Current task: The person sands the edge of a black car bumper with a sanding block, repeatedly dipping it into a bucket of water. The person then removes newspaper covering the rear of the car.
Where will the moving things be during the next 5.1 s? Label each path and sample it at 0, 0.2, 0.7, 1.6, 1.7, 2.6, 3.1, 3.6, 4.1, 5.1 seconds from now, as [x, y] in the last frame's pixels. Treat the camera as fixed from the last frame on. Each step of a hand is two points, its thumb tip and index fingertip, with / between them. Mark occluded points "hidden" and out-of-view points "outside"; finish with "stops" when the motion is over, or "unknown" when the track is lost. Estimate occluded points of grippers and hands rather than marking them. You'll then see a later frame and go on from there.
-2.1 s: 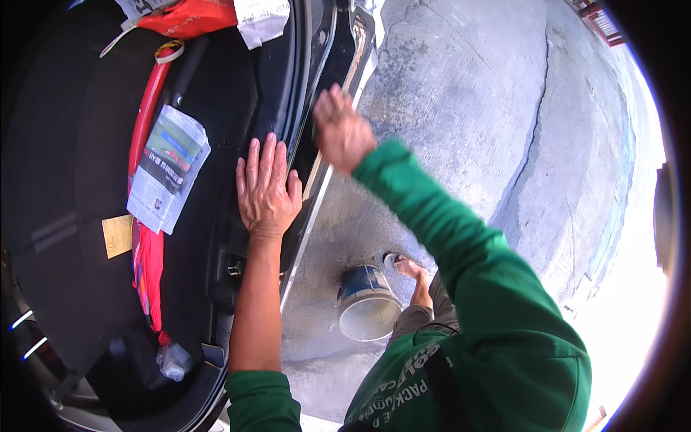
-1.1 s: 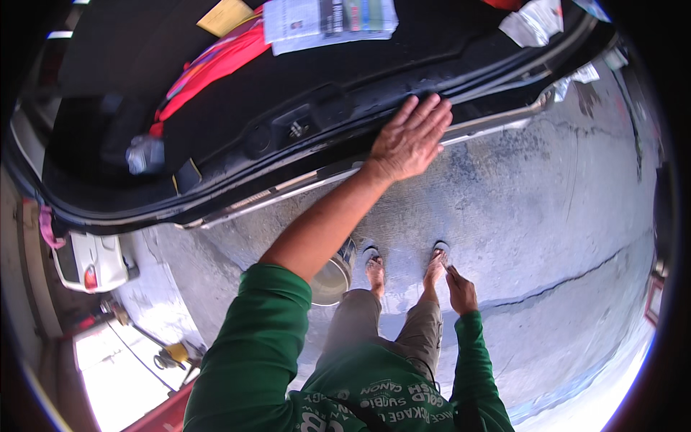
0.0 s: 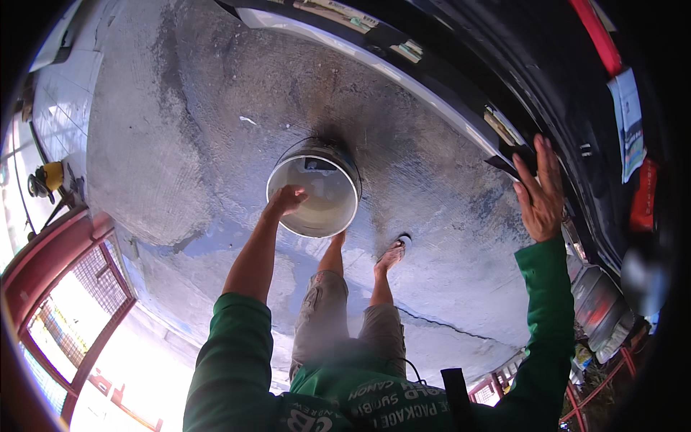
yellow-backed sandpaper sheet: hidden hidden hidden [321, 204] [318, 206] [353, 218] [355, 215] [350, 213] [385, 201] hidden
small dark sandpaper piece: [501, 165] [547, 193] [540, 191] [525, 188] [514, 194] [365, 249] [382, 240] [386, 235] [381, 233] hidden
left hand: [308, 195]/[303, 191] [329, 200]/[321, 193] [336, 188]/[331, 186] [307, 207]/[309, 199] [302, 209]/[304, 199] [306, 192]/[309, 183] [311, 186]/[326, 194] [317, 190]/[339, 191] [379, 217]/[377, 198] [335, 194]/[333, 190]
right hand: [520, 181]/[516, 154] [553, 227]/[558, 202] [539, 216]/[541, 195] [532, 208]/[530, 188] [513, 221]/[510, 203] [364, 226]/[357, 216] [375, 216]/[368, 206] [374, 212]/[371, 204] [380, 209]/[385, 206] [407, 266]/[406, 262]

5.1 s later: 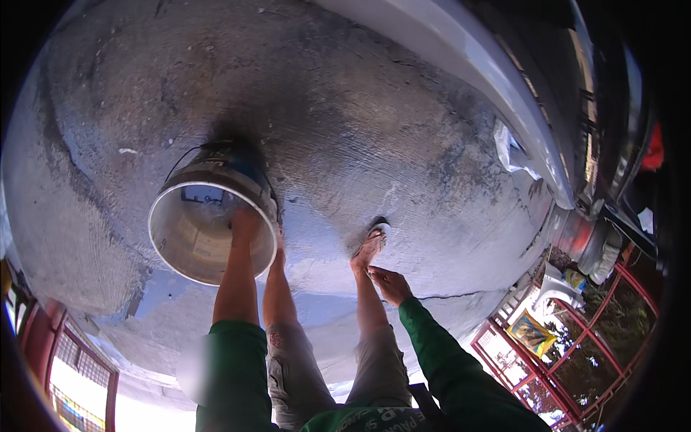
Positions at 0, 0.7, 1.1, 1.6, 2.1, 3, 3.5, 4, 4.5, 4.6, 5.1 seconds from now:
yellow-backed sandpaper sheet: hidden [600, 34] [586, 179] [586, 184] [627, 191] [595, 179] [594, 176] [593, 171] [597, 169] [598, 169] [604, 167]
small dark sandpaper piece: hidden [415, 289] [432, 313] [430, 322] [438, 327] [442, 326] hidden hidden hidden hidden [478, 313]
right hand: [371, 274]/[368, 269] [418, 284]/[412, 277] [436, 308]/[432, 303] [436, 318]/[431, 314] [442, 323]/[437, 319] [447, 325]/[441, 319] [447, 329]/[441, 324] [445, 330]/[439, 326] [451, 329]/[444, 322] [448, 326]/[439, 320] [486, 310]/[478, 306]

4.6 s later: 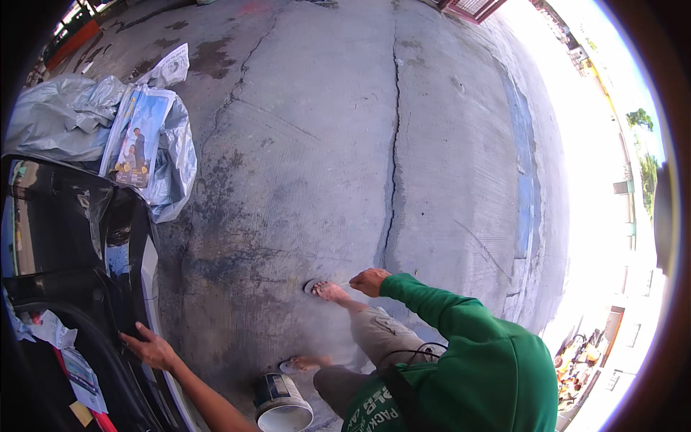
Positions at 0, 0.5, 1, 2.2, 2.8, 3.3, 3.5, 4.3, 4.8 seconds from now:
yellow-backed sandpaper sheet: [145, 386] [153, 405] outside outside outside outside outside outside outside
small dark sandpaper piece: hidden [317, 284] [158, 343] hidden hidden hidden hidden hidden hidden
left hand: [136, 322]/[117, 331] [153, 394]/[141, 391] outside outside outside outside outside outside outside
right hand: [352, 287]/[351, 285] [311, 275]/[312, 276] [162, 348]/[156, 346] [170, 307]/[165, 297] [171, 312]/[170, 307] [171, 309]/[169, 304] [168, 304]/[165, 299] [166, 297]/[162, 293] [167, 305]/[164, 300]

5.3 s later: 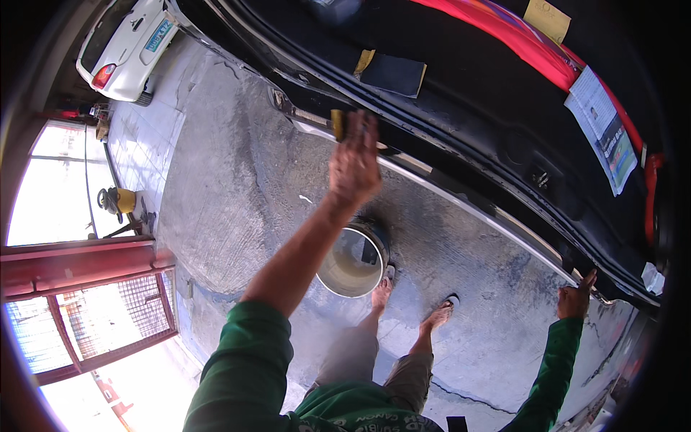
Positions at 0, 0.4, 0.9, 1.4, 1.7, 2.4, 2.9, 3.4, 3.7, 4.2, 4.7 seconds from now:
yellow-backed sandpaper sheet: [345, 125] [296, 114] [416, 160] [450, 179] [584, 264] [594, 270] [566, 363] [440, 318] [377, 268] [368, 260] [371, 261]
small dark sandpaper piece: hidden hidden hidden [490, 375] [495, 374] [504, 369] [565, 348] hidden hidden hidden hidden
black sanding block: hidden hidden hidden hidden hidden hidden [429, 201] [372, 259] [372, 259] hidden hidden
left hand: [363, 153]/[366, 113] [320, 129]/[314, 97] [435, 185]/[438, 155] [456, 205]/[472, 168] [576, 278]/[595, 267] [580, 288]/[603, 278] [476, 246]/[480, 212] [413, 313]/[414, 281] [372, 272]/[373, 270] [364, 262]/[361, 265] [368, 256]/[372, 245]
right hand: [562, 291]/[566, 290] [562, 293]/[567, 293] [563, 295]/[566, 295] [490, 377]/[490, 375] [480, 377]/[479, 374] [509, 371]/[510, 362] [564, 363]/[567, 353] [437, 321]/[443, 298] [456, 251]/[456, 220] [451, 211]/[449, 149] [437, 202]/[431, 155]

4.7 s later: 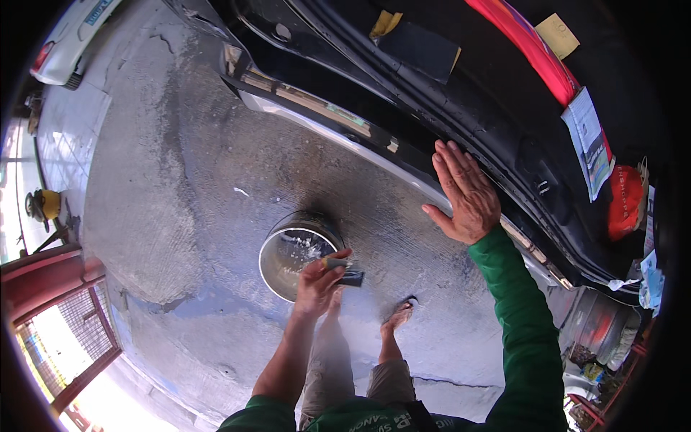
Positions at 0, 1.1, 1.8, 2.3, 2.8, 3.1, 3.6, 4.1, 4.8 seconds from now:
yellow-backed sandpaper sheet: [343, 272] [348, 100] [533, 248] [567, 275] [534, 240] [561, 272] [316, 81] [272, 60] [517, 230]
left hand: [340, 267]/[343, 253] [347, 107]/[365, 90] [526, 249]/[540, 244] [560, 283]/[572, 277] [527, 246]/[540, 237] [556, 278]/[566, 275] [307, 95]/[330, 69] [274, 70]/[292, 52] [513, 237]/[529, 228]
right hand: [431, 206]/[436, 153] [516, 299]/[534, 276] [450, 360]/[458, 343] [446, 368]/[454, 356] [468, 370]/[474, 363] [504, 336]/[515, 325] [504, 242]/[522, 222] [405, 175]/[412, 143] [554, 282]/[557, 266]

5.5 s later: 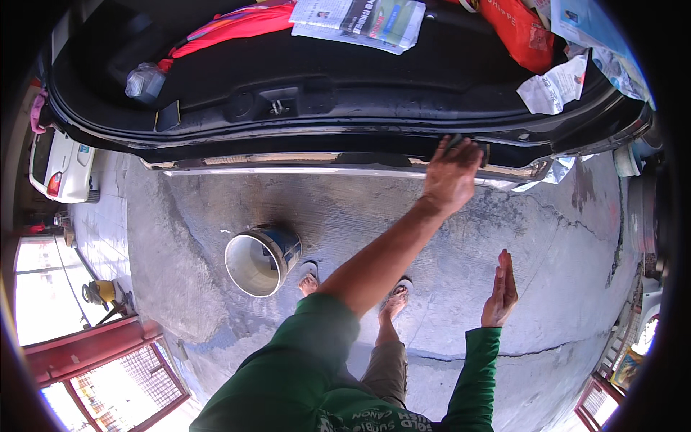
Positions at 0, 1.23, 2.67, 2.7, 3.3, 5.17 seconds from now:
white and blue plastic bucket: [260, 260] [260, 260] [293, 293] [298, 296] [401, 293] [528, 233]
yellow-backed sandpaper sheet: [466, 152] [254, 273] outside outside [514, 381] hidden
silver car cover with newspaper: [554, 173] [554, 173] [554, 173] [554, 173] [554, 173] [591, 65]
left hand: [467, 162]/[477, 154] [251, 272]/[249, 269] [276, 289]/[269, 284] [285, 299]/[278, 295] [388, 305]/[383, 302] [537, 247]/[529, 248]
right hand: [503, 270]/[509, 252] [191, 134]/[181, 121] [403, 426]/[400, 425] outside [510, 390]/[511, 385] unknown

